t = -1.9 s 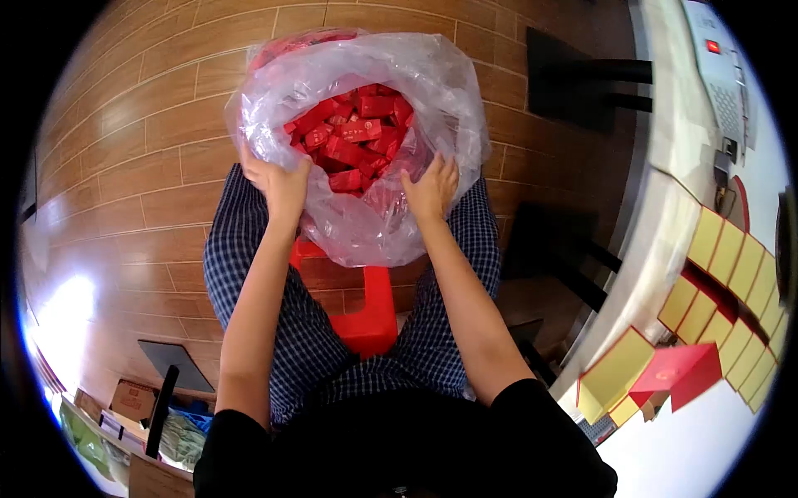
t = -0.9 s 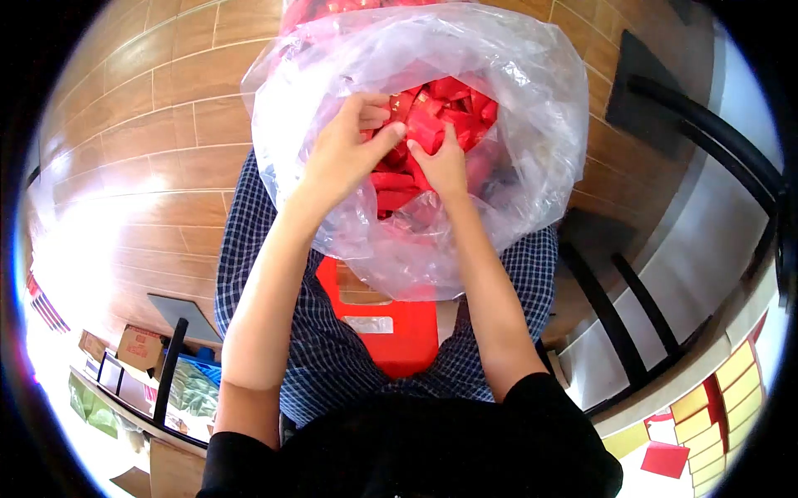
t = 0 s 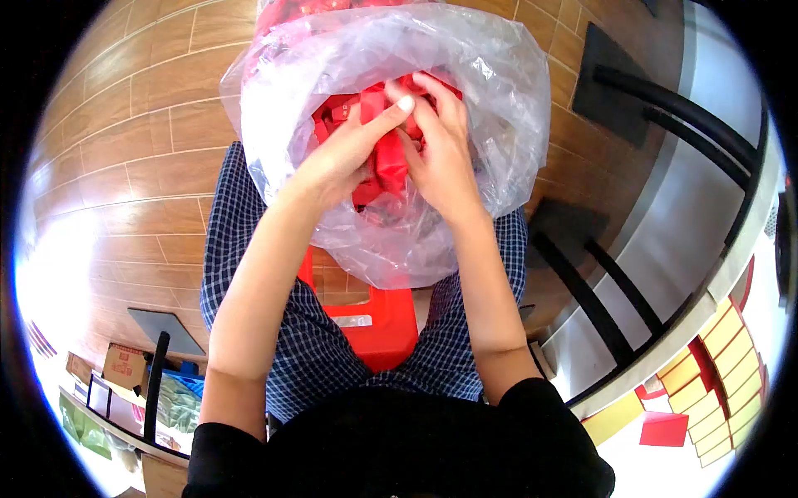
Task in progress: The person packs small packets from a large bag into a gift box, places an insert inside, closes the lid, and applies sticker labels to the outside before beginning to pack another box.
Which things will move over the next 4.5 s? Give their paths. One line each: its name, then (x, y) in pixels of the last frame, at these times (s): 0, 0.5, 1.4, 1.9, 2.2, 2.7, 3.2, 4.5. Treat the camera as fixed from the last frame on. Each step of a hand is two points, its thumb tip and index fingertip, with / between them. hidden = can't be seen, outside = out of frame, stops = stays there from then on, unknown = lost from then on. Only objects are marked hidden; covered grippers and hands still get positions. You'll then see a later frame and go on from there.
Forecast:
bunch of red packets: (387, 139) (350, 108) (332, 85) (405, 139) (450, 328) (482, 445) (596, 489) (594, 441)
left hand: (408, 101)/(397, 100) (384, 94)/(340, 85) (351, 60)/(339, 59) (452, 142)/(414, 85) (479, 348)/(465, 274) (497, 454)/(509, 424) (597, 492)/(634, 478) (615, 438)/(628, 432)
right hand: (410, 132)/(401, 98) (375, 181)/(381, 173) (339, 146)/(350, 143) (505, 201)/(498, 206) (510, 299)/(509, 302) (576, 473)/(585, 483) (592, 471)/(600, 455) (608, 445)/(624, 427)

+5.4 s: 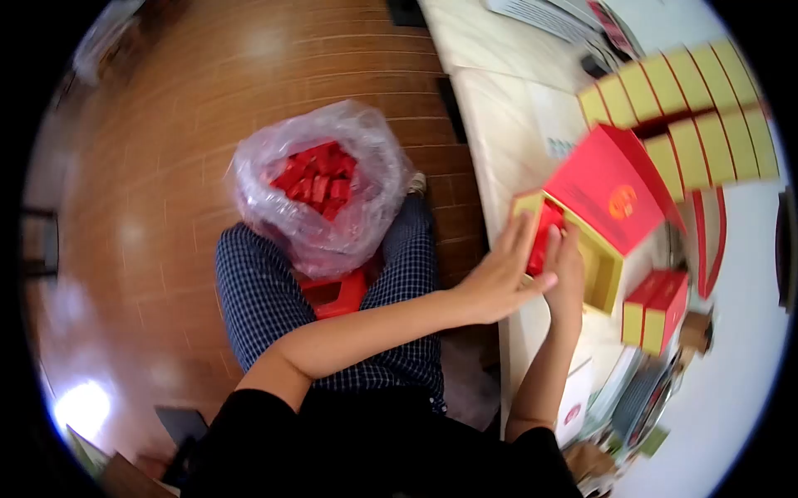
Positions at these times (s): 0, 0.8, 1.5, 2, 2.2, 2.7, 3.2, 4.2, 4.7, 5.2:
bunch of red packets: hidden hidden hidden (292, 151) (277, 151) (278, 156) (270, 151) (297, 150) (291, 143) (294, 144)
left hand: (551, 280)/(525, 212) (291, 140)/(292, 135) (277, 142)/(281, 139) (296, 142)/(291, 157) (288, 144)/(281, 152) (283, 148)/(277, 162) (278, 140)/(281, 145) (301, 136)/(304, 145) (301, 143)/(285, 138) (306, 146)/(284, 139)
right hand: (551, 230)/(563, 222) (299, 167)/(299, 162) (302, 202)/(308, 198) (301, 160)/(304, 156) (299, 165)/(300, 174) (297, 198)/(306, 200) (322, 162)/(322, 169) (339, 131)/(333, 132) (309, 155)/(303, 158) (311, 208)/(315, 209)

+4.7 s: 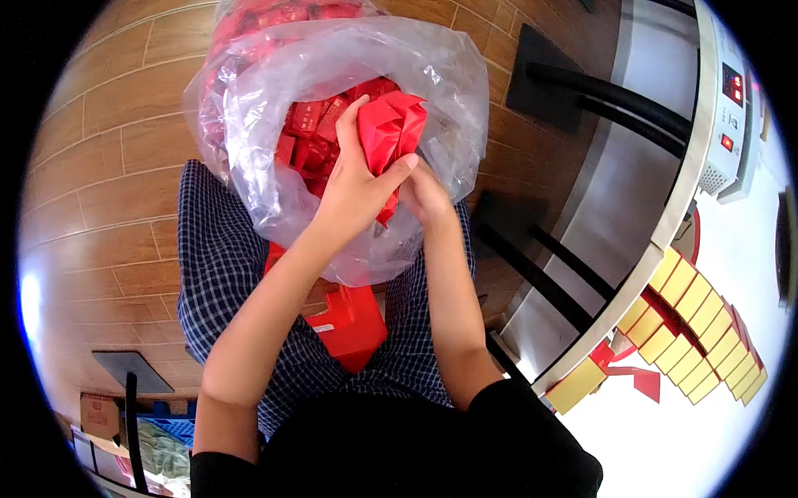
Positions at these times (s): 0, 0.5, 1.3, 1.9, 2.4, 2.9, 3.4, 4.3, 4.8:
bunch of red packets: (390, 139) (392, 139) (412, 382) (437, 443) (600, 416) (583, 402) (583, 404) (582, 414) hidden
left hand: (416, 158)/(365, 98) (415, 158)/(358, 92) (429, 376)/(404, 309) (443, 437)/(444, 410) (607, 420)/(626, 397) (600, 390)/(602, 378) (602, 399)/(616, 395) (549, 388)/(559, 369) (466, 197)/(475, 175)
right hand: (398, 150)/(376, 141) (323, 157)/(328, 156) (467, 365)/(441, 329) (455, 432)/(448, 406) (616, 416)/(621, 397) (601, 392)/(604, 376) (592, 385)/(602, 375) (593, 421)/(601, 414) (350, 144)/(352, 134)

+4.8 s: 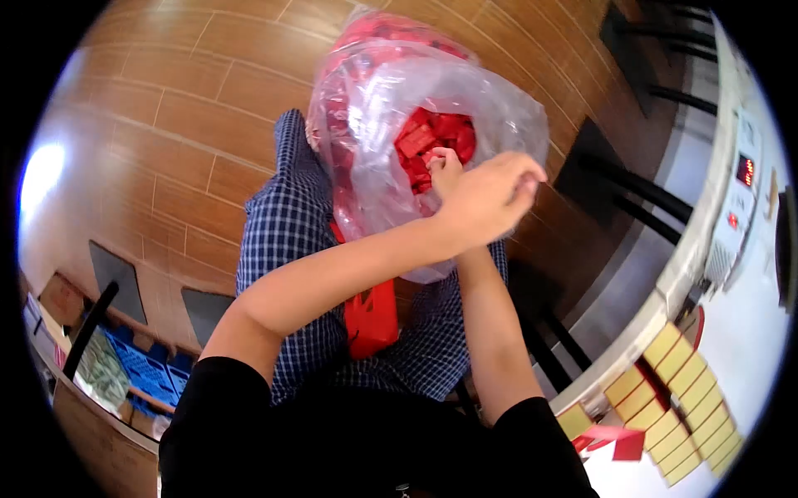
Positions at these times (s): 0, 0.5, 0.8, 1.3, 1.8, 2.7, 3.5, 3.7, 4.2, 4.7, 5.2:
bunch of red packets: hidden hidden hidden hidden hidden (473, 199) (520, 181) (497, 183) (479, 190) (485, 185) (437, 107)
left hand: (525, 186)/(534, 173) (474, 102)/(475, 91) (462, 87)/(463, 77) (456, 81)/(457, 75) (446, 71)/(450, 66) (489, 126)/(482, 118) (482, 138)/(482, 135) (474, 131)/(486, 142) (503, 177)/(475, 169) (492, 207)/(500, 152) (461, 99)/(438, 90)

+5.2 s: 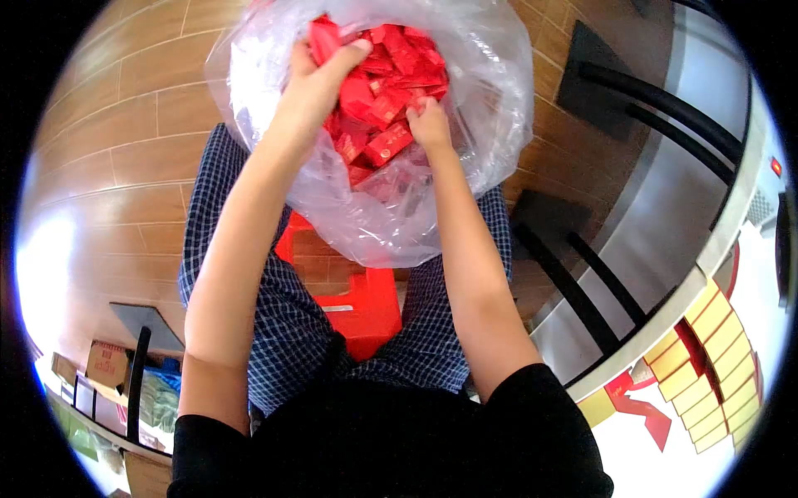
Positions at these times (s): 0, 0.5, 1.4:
bunch of red packets: (339, 65) (342, 83) (336, 66)
left hand: (363, 42)/(338, 39) (370, 66)/(338, 54) (364, 45)/(334, 38)
right hand: (408, 107)/(419, 100) (404, 147)/(403, 129) (386, 108)/(397, 114)

